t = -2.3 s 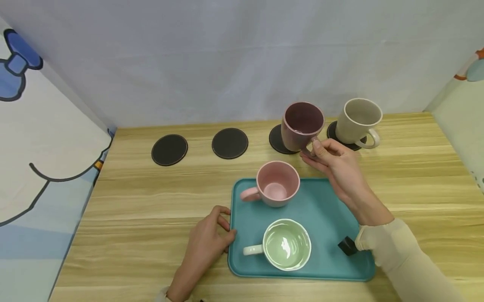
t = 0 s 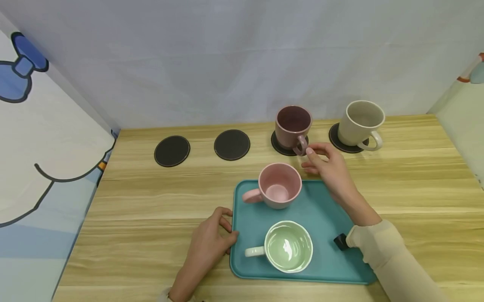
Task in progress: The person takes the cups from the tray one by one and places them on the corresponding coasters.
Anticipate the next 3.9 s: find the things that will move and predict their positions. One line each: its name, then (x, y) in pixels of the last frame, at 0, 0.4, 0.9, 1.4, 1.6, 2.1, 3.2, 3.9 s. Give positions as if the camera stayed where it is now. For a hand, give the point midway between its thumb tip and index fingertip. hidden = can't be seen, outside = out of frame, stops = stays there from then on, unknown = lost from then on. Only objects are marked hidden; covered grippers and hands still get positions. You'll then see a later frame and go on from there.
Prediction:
left hand: (233, 220) (233, 217) (230, 209) (236, 197) (242, 195) (252, 197) (257, 201) (257, 204)
right hand: (301, 148) (314, 154) (329, 166) (340, 177) (342, 180) (345, 190) stops

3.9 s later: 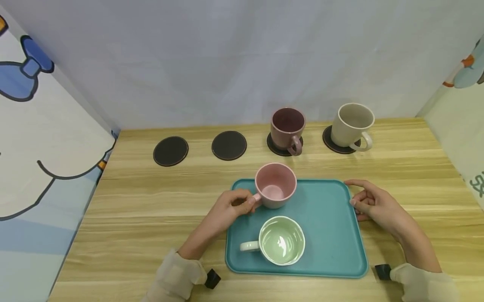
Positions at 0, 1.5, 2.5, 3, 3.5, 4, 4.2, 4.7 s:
pink mug: (275, 185) (246, 148) (226, 131) stops
left hand: (252, 201) (235, 170) (225, 149) (226, 149) (226, 148) (223, 150) (220, 156) (223, 180)

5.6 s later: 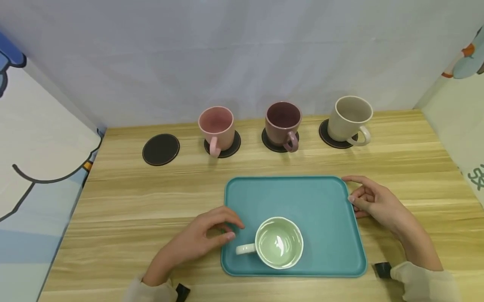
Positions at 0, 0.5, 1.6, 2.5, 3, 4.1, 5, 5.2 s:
light green mug: (279, 242) (279, 242) (278, 241) (278, 241) (278, 242) (257, 214) (214, 181) (205, 174)
left hand: (236, 227) (242, 244) (249, 251) (242, 250) (241, 251) (224, 233) (193, 208) (185, 201)

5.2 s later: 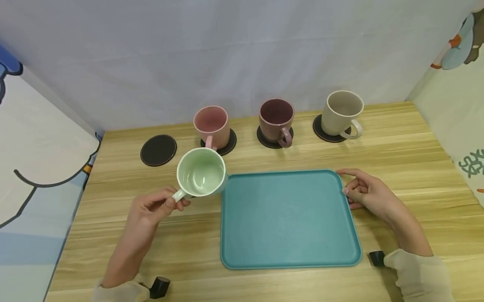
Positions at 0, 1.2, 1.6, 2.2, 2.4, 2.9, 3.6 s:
light green mug: (202, 173) (144, 136) (141, 137) (143, 138) (146, 138) stops
left hand: (182, 199) (139, 162) (139, 159) (143, 155) (146, 156) stops

